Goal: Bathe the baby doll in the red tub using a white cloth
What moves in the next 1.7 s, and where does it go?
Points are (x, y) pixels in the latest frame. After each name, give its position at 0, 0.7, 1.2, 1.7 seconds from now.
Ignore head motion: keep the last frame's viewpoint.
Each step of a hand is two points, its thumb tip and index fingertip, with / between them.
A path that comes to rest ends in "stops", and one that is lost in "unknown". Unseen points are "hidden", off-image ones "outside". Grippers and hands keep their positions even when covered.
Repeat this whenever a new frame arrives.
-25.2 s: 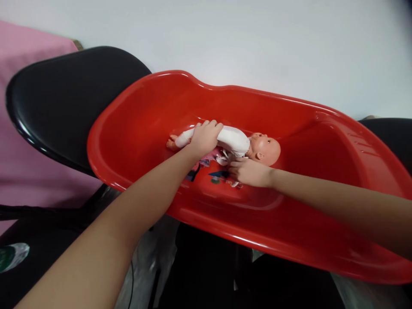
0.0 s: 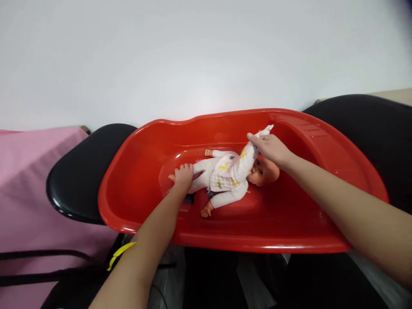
white patterned cloth: (239, 165) (263, 124) (242, 144) (230, 138)
left hand: (192, 174)/(192, 169) (200, 162)/(198, 156) (212, 148)/(211, 151) (209, 149)/(211, 151)
right hand: (246, 135)/(257, 149) (256, 115)/(258, 129) (232, 139)/(236, 148) (224, 135)/(228, 143)

